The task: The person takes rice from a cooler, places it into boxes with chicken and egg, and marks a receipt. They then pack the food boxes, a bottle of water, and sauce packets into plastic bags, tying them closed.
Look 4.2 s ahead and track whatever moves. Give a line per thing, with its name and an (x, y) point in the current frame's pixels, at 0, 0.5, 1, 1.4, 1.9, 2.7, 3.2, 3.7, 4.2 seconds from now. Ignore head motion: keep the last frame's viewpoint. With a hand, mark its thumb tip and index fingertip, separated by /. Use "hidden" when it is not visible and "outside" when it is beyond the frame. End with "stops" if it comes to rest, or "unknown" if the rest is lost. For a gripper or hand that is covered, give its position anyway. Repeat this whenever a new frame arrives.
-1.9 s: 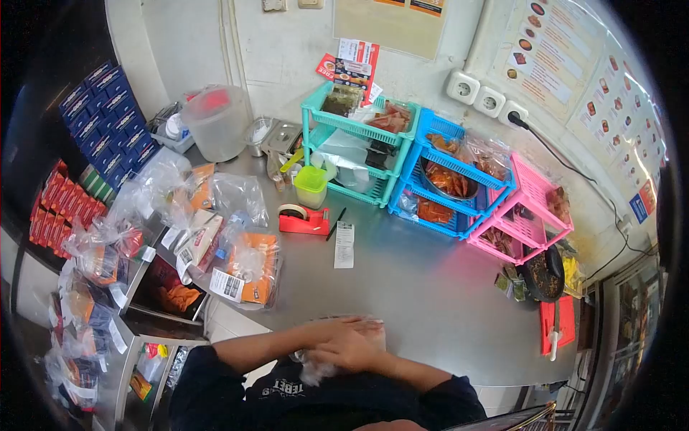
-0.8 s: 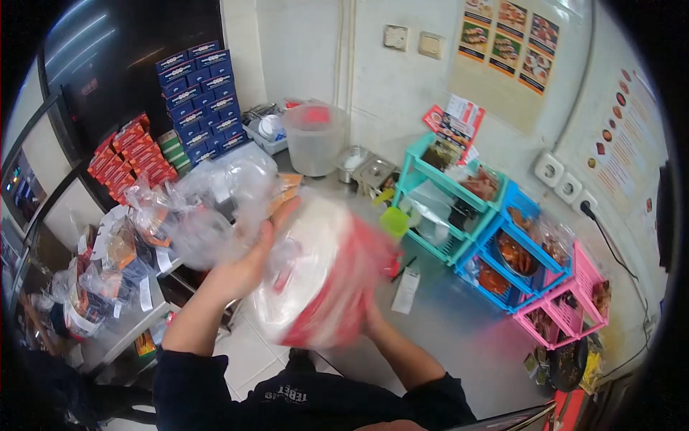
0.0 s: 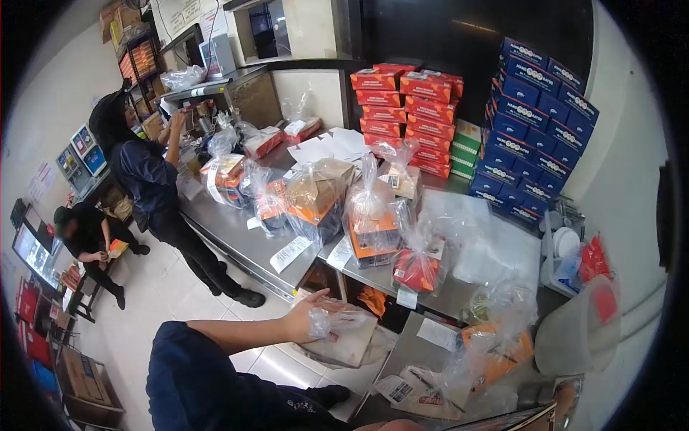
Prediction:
bagged red-and-white food boxes: (339, 337) (336, 346) outside hidden outside hidden hidden outside outside
left hand: (335, 338)/(351, 316) (331, 335)/(353, 333) unknown
right hand: (558, 394)/(560, 390) (584, 381)/(587, 378) unknown

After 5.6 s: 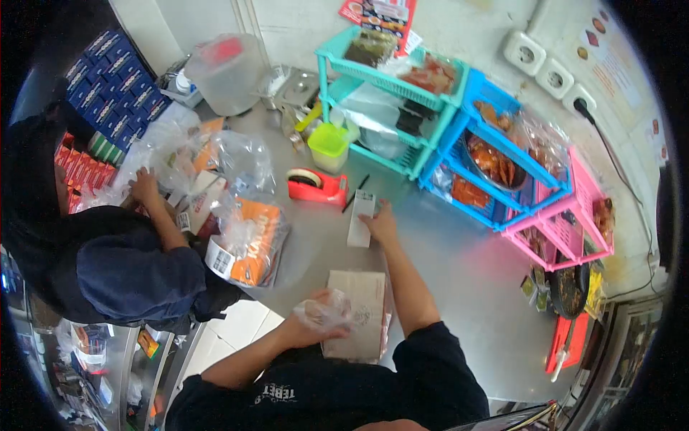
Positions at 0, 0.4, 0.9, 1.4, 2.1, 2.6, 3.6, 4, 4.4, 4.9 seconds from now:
bagged red-and-white food boxes: (356, 316) (357, 309) (357, 309) (357, 309) (362, 306) (366, 273) stops
white printed receipt: (362, 219) (303, 212) (347, 189) (344, 220) (333, 352) (343, 288) stops
water bottle with blue cap: (221, 207) (221, 207) (221, 207) (221, 207) (221, 207) (221, 207) (256, 155) (268, 162) (260, 156) (259, 154)
left hand: (343, 326)/(341, 304) (301, 199)/(319, 203) (340, 195)/(344, 182) (342, 208)/(350, 197) (326, 329)/(328, 312) (227, 247)/(233, 252) (196, 123)/(188, 116) (158, 155)/(147, 168) (167, 148)/(153, 144) (138, 151)/(137, 154)
right hand: (366, 214)/(382, 198) (320, 218)/(315, 202) (352, 185)/(350, 187) (378, 194)/(386, 184) (368, 322)/(382, 299) (392, 236)/(408, 205) (256, 171)/(259, 141) (272, 171)/(271, 145) (270, 168)/(266, 131) (271, 164)/(270, 128)

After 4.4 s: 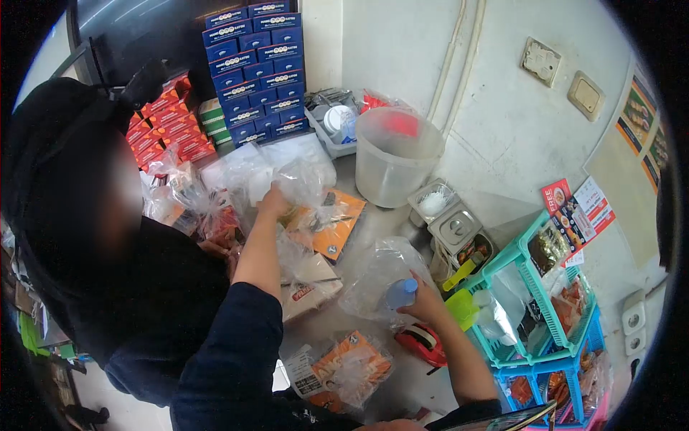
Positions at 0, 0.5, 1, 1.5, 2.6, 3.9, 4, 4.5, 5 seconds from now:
water bottle with blue cap: (398, 296) (400, 295) (401, 297) (400, 297) hidden hidden hidden hidden outside
bagged orange box with cutlery and green sauce: (328, 223) (326, 221) (301, 217) (366, 194) hidden outside outside outside outside
large clear plastic bag: (379, 278) (383, 279) (385, 279) (384, 282) outside hidden hidden hidden hidden
left hand: (292, 196)/(278, 176) (259, 175)/(255, 175) (281, 107)/(279, 111) (266, 8)/(281, 7) unknown
right hand: (398, 310)/(414, 267) (403, 309)/(421, 269) (408, 319)/(419, 293) (394, 290)/(404, 269) unknown

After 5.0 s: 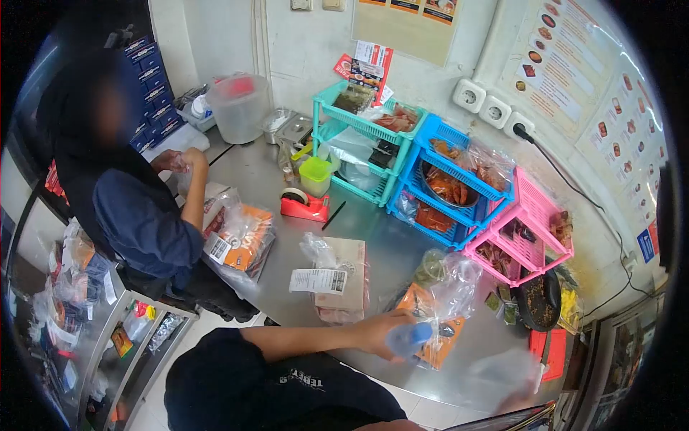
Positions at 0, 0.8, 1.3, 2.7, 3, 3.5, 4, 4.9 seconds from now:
water bottle with blue cap: (407, 338) (399, 301) (396, 283) stops
large clear plastic bag: (501, 379) (471, 332) (290, 284) (87, 156) hidden hidden hidden hidden
small clear plastic bag: hidden hidden hidden (66, 373) (66, 373) (64, 375) (54, 370) outside
left hand: (399, 358)/(416, 328) (406, 319)/(408, 259) (282, 286)/(280, 259) (64, 354)/(64, 355) (67, 365)/(67, 366) (69, 373)/(70, 374) (68, 376)/(65, 373) outside
right hand: (512, 377)/(519, 367) (481, 318)/(494, 303) (291, 333)/(292, 284) (90, 166)/(89, 151) (78, 156)/(75, 142) (57, 362)/(54, 364) unknown

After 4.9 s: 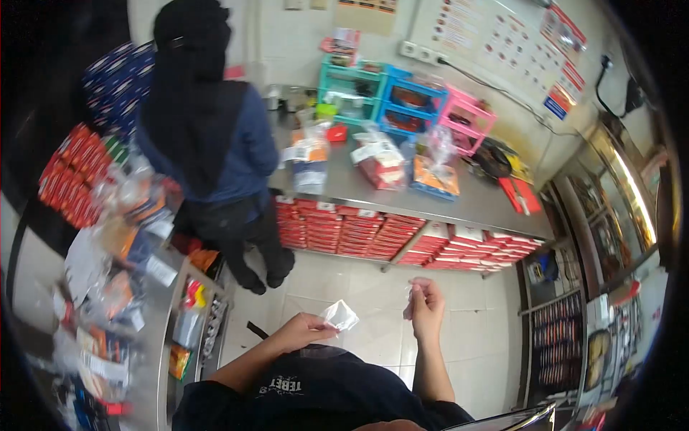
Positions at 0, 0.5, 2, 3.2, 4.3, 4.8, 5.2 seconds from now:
water bottle with blue cap: (408, 156) (408, 156) (408, 156) (408, 156) (443, 183) (416, 207) (418, 198)
small clear plastic bag: (340, 317) (403, 221) (424, 157) (451, 165) (428, 176) (425, 185) (435, 175)
left hand: (331, 325)/(335, 324) (402, 223)/(393, 221) (416, 166)/(414, 156) (438, 159)/(442, 156) (420, 183)/(424, 170) (414, 185)/(412, 174) (417, 171)/(415, 172)
right hand: (415, 281)/(410, 279) (407, 225)/(415, 220) (428, 162)/(428, 161) (456, 173)/(459, 165) (459, 144)/(460, 137) (435, 190)/(438, 187) (450, 175)/(449, 180)

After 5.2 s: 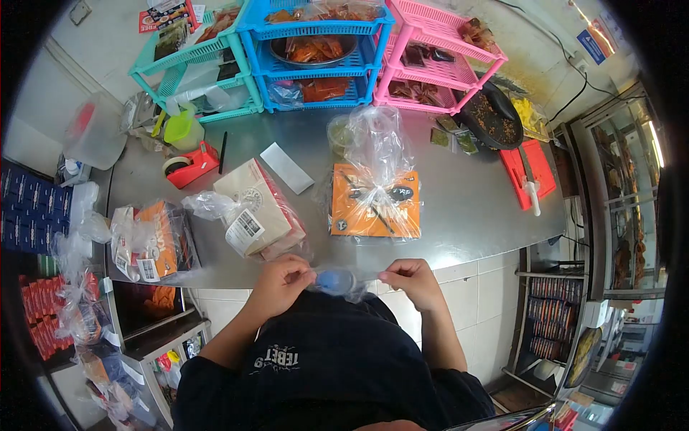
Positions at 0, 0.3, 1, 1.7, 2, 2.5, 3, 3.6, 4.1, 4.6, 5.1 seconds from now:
water bottle with blue cap: (334, 281) (336, 275) (346, 280) (344, 280) (343, 278) (342, 275) (355, 265) (360, 268) (364, 267) (388, 277) (506, 183)
small clear plastic bag: (344, 282) (350, 272) (353, 273) (353, 279) (358, 277) (357, 279) (358, 262) (365, 263) (365, 264) (391, 279) (500, 191)
left hand: (308, 279)/(305, 280) (326, 286)/(334, 273) (354, 294)/(345, 286) (355, 278)/(342, 276) (352, 282)/(345, 284) (356, 287)/(339, 275) (348, 273)/(344, 264) (365, 272)/(360, 263) (360, 264)/(362, 262) (390, 289)/(382, 279) (371, 126)/(358, 113)
right hand: (379, 274)/(380, 276) (390, 312)/(385, 271) (345, 298)/(344, 272) (353, 273)/(345, 247) (361, 259)/(368, 249) (362, 281)/(361, 276) (371, 270)/(370, 264) (369, 267)/(374, 260) (368, 273)/(375, 259) (404, 297)/(411, 300) (503, 188)/(500, 162)

